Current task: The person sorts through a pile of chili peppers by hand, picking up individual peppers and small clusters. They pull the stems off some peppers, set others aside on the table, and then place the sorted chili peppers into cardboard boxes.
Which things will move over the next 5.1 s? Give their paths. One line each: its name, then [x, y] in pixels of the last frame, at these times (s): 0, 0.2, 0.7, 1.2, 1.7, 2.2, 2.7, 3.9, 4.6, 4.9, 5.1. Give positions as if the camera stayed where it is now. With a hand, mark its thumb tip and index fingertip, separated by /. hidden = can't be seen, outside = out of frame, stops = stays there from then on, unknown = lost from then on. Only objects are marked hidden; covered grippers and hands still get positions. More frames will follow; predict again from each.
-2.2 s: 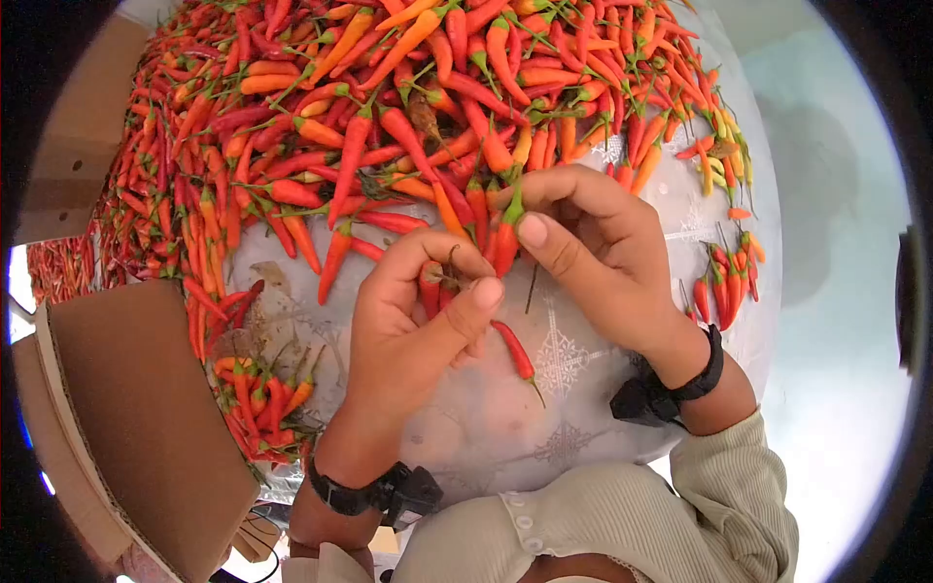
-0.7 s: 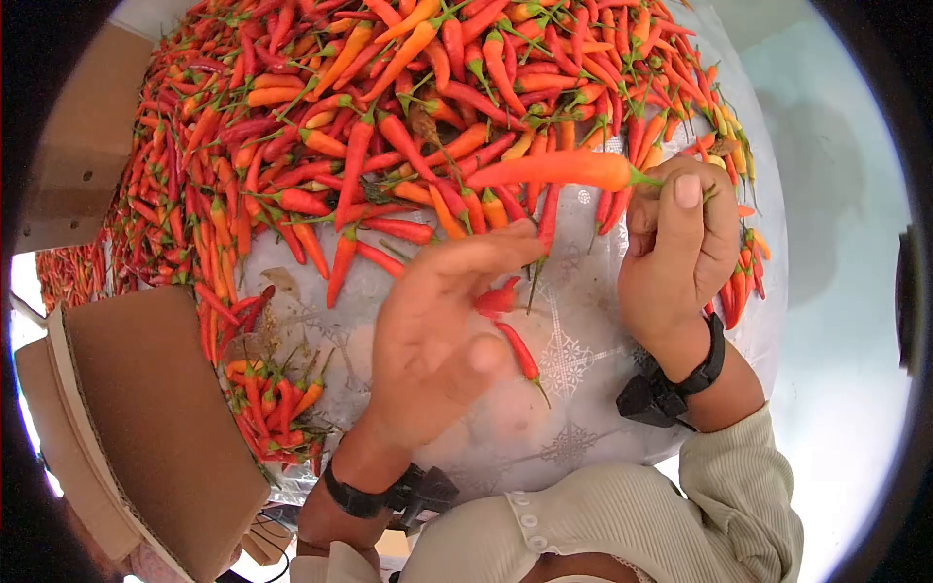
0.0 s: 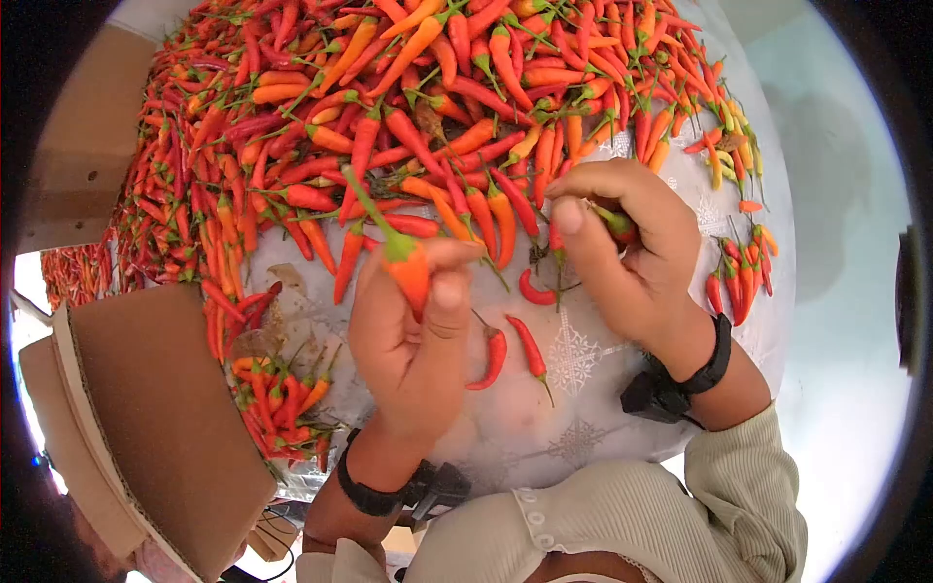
bunch of orange-red chili peppers: [410, 273] [397, 294] [388, 293] [389, 291] [391, 290] [395, 289] [401, 291] [397, 284] [401, 278] [390, 277] [404, 277]
shriveled brown chili pepper: [429, 120] [429, 120] [585, 107] [738, 131] [731, 160] [748, 157] [765, 64] hidden hidden hidden hidden
left hand: [462, 284]/[452, 253] [428, 274]/[410, 261] [427, 260]/[414, 264] [429, 264]/[421, 269] [432, 258]/[422, 268] [436, 260]/[422, 264] [438, 259]/[425, 271] [429, 257]/[434, 276] [427, 251]/[436, 273] [417, 252]/[428, 256] [437, 251]/[433, 254]
right hand: [545, 224]/[560, 198] [542, 214]/[544, 185] [491, 169]/[504, 157] [785, 189]/[778, 174] [777, 185]/[775, 174] [742, 177]/[744, 154] [766, 91]/[774, 83] [427, 150]/[388, 75] [491, 138]/[439, 95] [546, 238]/[518, 214] [599, 184]/[590, 164]

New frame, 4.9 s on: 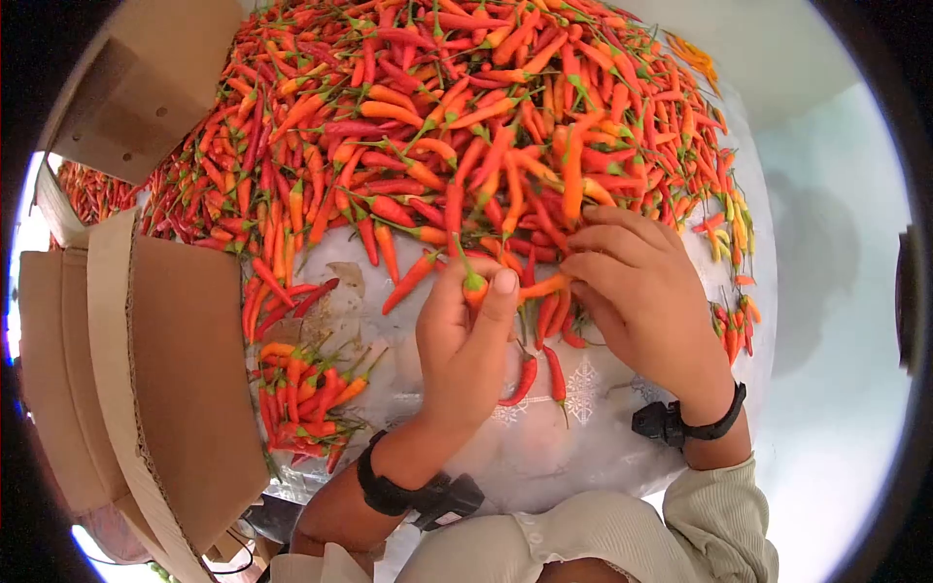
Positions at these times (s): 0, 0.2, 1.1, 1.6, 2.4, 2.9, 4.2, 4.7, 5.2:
bunch of orange-red chili peppers: [475, 290] [481, 294] [498, 290] [496, 301] [461, 263] [500, 300] [500, 314] [538, 321] [530, 311]
left hand: [506, 273]/[508, 279] [514, 277]/[507, 280] [532, 283]/[516, 267] [543, 295]/[519, 280] [495, 243]/[468, 230] [537, 276]/[519, 260] [536, 293]/[524, 289] [575, 322]/[546, 283] [562, 305]/[541, 280]
right hand: [593, 282]/[580, 260] [638, 247]/[638, 231] [640, 226]/[638, 210] [584, 283]/[600, 267] [586, 265]/[592, 253] [598, 274]/[608, 246] [660, 247]/[657, 234] [590, 289]/[595, 274] [615, 229]/[637, 225]

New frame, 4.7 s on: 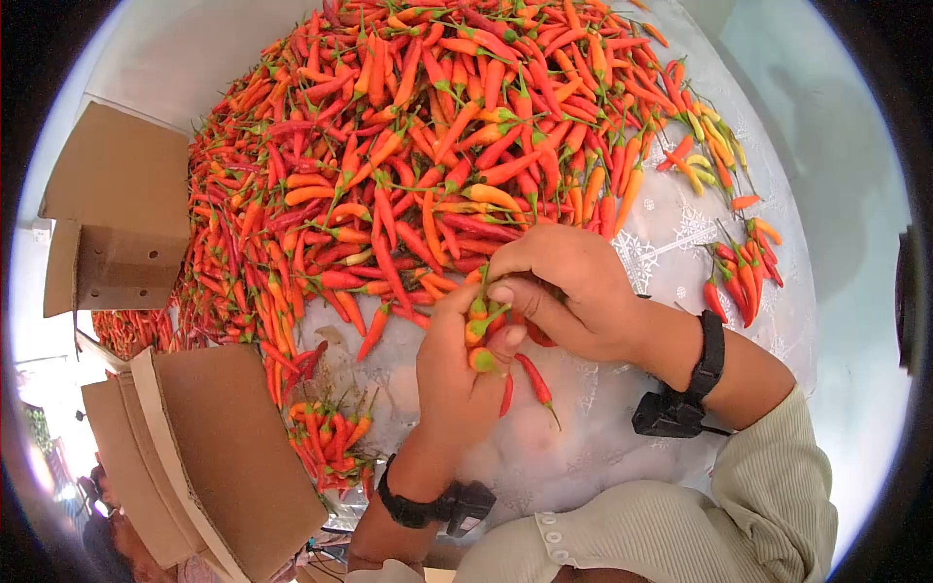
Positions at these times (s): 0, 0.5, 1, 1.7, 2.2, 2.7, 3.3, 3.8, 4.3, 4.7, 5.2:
bunch of orange-red chili peppers: [480, 335] [462, 331] [441, 335] [433, 340] [409, 366] [451, 331] [430, 347] [472, 345] [484, 344] [440, 358] [463, 359]
left hand: [515, 326]/[482, 294] [492, 316]/[467, 297] [477, 309]/[458, 310] [463, 311]/[444, 306] [437, 322]/[420, 310] [493, 315]/[460, 292] [477, 317]/[435, 302] [503, 328]/[479, 311] [511, 334]/[489, 313] [485, 328]/[453, 316] [486, 331]/[463, 321]
right hand: [500, 296]/[500, 279] [533, 215]/[558, 199] [545, 196]/[556, 192] [545, 205]/[561, 194] [513, 317]/[536, 312] [514, 235]/[527, 218] [528, 270]/[535, 256] [524, 265]/[518, 251] [535, 180]/[518, 121] [551, 240]/[528, 225] [517, 277]/[488, 259]

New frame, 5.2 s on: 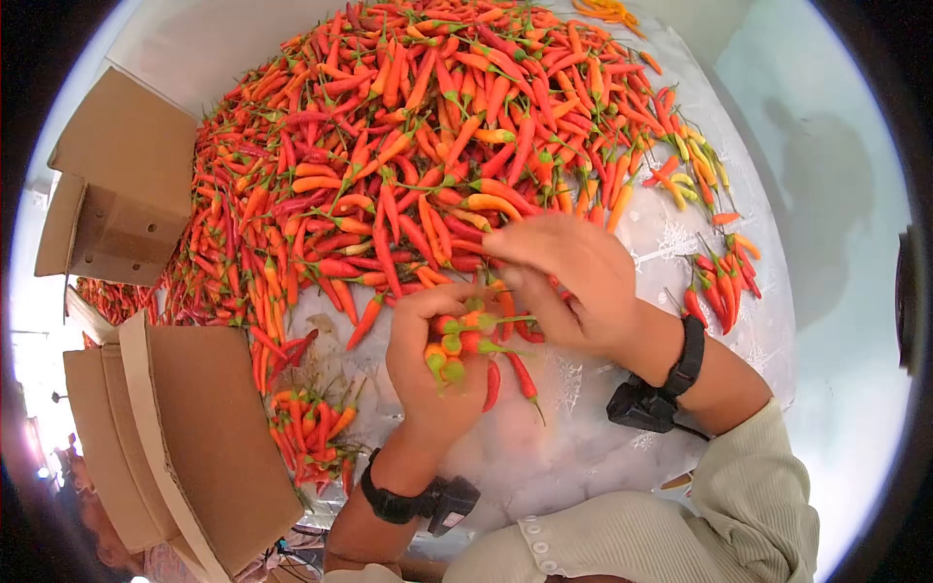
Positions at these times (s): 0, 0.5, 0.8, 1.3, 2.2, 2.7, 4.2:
bunch of orange-red chili peppers: [458, 344] [458, 332] [436, 331] [397, 313] [407, 314] [406, 308] [418, 320]
left hand: [480, 319]/[461, 305] [487, 313]/[458, 290] [477, 309]/[434, 290] [446, 296]/[397, 278] [465, 305]/[420, 278] [452, 298]/[421, 277] [475, 305]/[428, 277]
right hand: [514, 265]/[492, 241] [533, 203]/[527, 162] [537, 205]/[532, 167] [494, 320]/[480, 313] [552, 195]/[546, 165] [530, 224]/[537, 220] [526, 221]/[527, 188]

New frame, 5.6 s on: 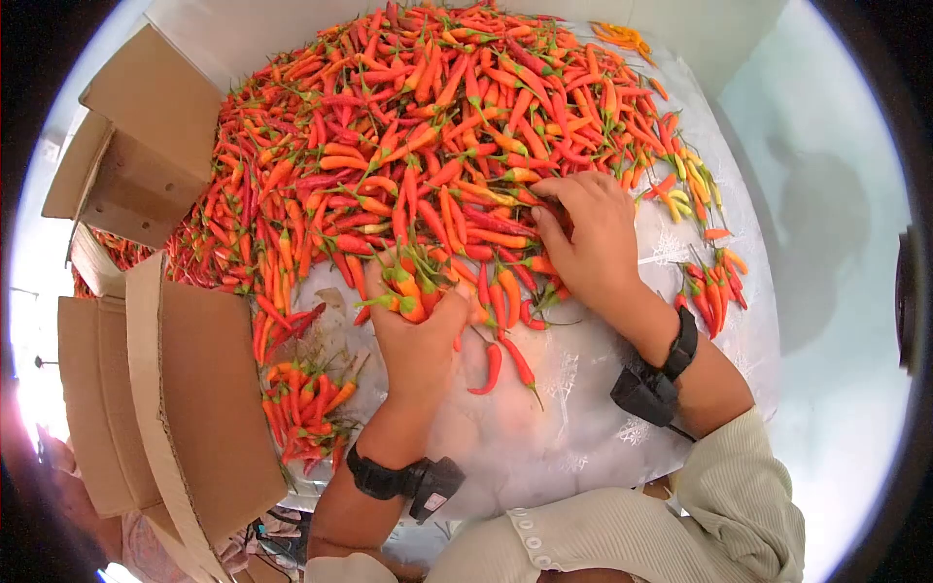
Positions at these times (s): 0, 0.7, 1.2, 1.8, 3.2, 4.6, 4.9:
left hand: [458, 282]/[414, 250] [470, 279]/[421, 249] [471, 278]/[428, 256] [467, 279]/[418, 253] [445, 267]/[392, 251] [465, 279]/[419, 252] [470, 278]/[413, 247]
right hand: [549, 212]/[547, 184] [557, 202]/[564, 171] [521, 249]/[507, 231] [475, 225]/[468, 203] [467, 264]/[468, 246] [549, 165]/[537, 144] [495, 226]/[482, 207]

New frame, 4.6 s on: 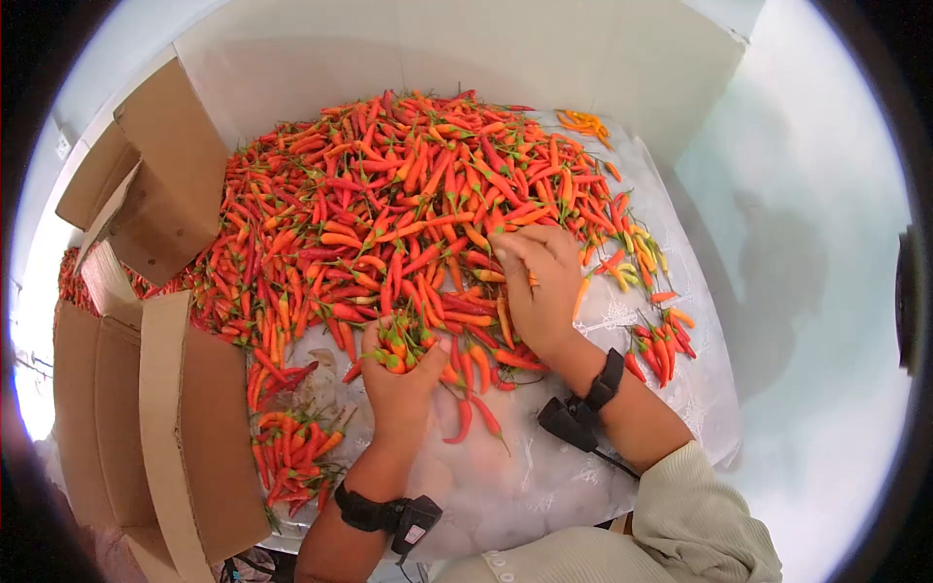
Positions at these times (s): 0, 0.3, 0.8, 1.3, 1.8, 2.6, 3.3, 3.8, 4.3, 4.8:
left hand: [442, 344]/[404, 321] [446, 343]/[400, 317] [448, 345]/[411, 325] [448, 346]/[411, 325] [444, 345]/[404, 318] [448, 344]/[393, 317] [456, 352]/[414, 323] [433, 339]/[385, 315] [451, 348]/[411, 320] [459, 346]/[414, 317]
right hand: [510, 252]/[502, 236] [467, 301]/[458, 286] [472, 294]/[466, 285] [543, 224]/[546, 207] [528, 232]/[537, 218] [433, 359]/[437, 341] [499, 252]/[496, 222] [465, 289]/[463, 264] [444, 315]/[447, 297] [440, 321]/[448, 309]

